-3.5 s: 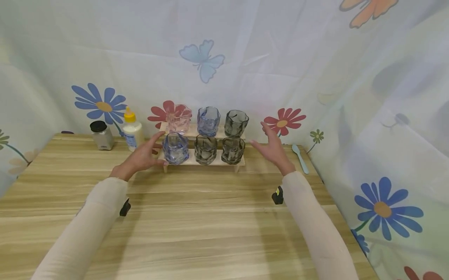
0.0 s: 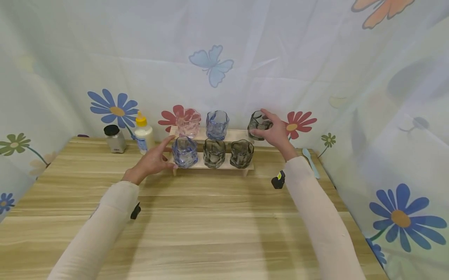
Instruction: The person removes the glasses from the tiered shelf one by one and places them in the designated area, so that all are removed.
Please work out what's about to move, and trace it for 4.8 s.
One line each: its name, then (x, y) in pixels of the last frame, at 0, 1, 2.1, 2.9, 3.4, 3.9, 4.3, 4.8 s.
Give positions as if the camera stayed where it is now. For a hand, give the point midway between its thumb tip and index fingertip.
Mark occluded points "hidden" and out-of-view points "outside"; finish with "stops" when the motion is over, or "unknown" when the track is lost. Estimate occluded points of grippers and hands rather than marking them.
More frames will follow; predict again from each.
smoky gray faceted glass: (260, 125) (270, 140) (271, 167) (267, 179) stops
right hand: (251, 121) (262, 135) (264, 162) (260, 174) (259, 176) (259, 175) (261, 162) (251, 141)

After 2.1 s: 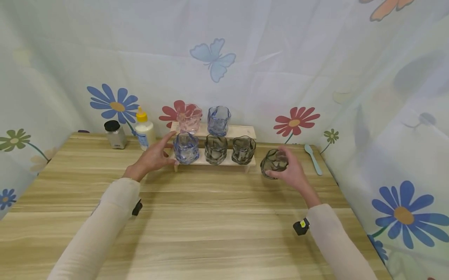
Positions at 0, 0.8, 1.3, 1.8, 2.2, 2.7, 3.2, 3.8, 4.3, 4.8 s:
smoky gray faceted glass: (274, 164) (269, 176) stops
right hand: (266, 159) (262, 171) (261, 173) (261, 171) (263, 159) (253, 138) (238, 124) (224, 119) (216, 118) (212, 116)

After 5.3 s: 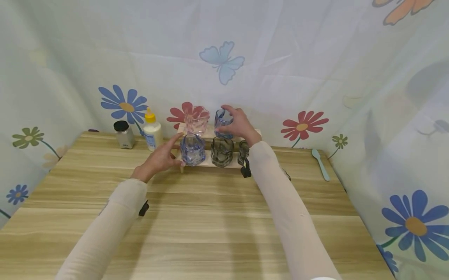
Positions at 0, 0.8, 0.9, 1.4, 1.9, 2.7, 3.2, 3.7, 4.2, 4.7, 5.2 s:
blue faceted glass: (225, 124) (225, 124) (225, 123) (230, 123) (242, 122) (260, 128) (276, 135) (290, 147) (297, 156) (302, 166) (302, 175)
right hand: (215, 118) (215, 120) (215, 119) (219, 118) (231, 117) (250, 123) (265, 130) (278, 140) (287, 150) (292, 159) (291, 169)

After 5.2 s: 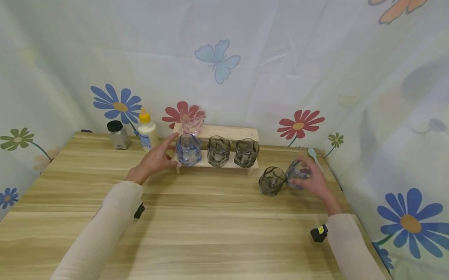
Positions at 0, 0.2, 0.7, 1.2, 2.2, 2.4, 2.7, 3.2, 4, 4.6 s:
right hand: (287, 168) (287, 172) (285, 175) (285, 176) (281, 154) (272, 144) (255, 135) (231, 123) (197, 119) (185, 118)

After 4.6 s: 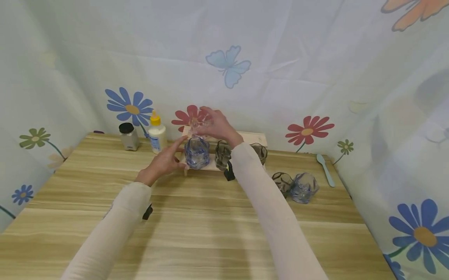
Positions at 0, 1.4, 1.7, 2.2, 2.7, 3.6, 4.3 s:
pink faceted glass: (201, 124) (200, 123) (203, 120) (224, 122) (244, 128) (278, 139) (302, 151)
right hand: (194, 121) (191, 120) (193, 117) (213, 118) (232, 123) (266, 133) (291, 145)

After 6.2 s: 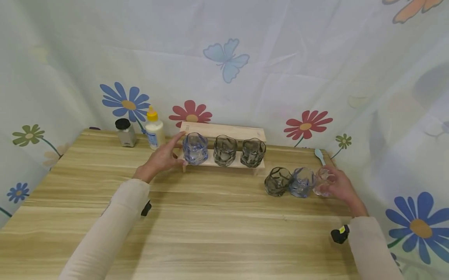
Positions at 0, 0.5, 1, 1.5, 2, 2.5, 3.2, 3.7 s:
right hand: (312, 177) (310, 177) (316, 173) (300, 158) (269, 150) (251, 147) (243, 146) (241, 147)

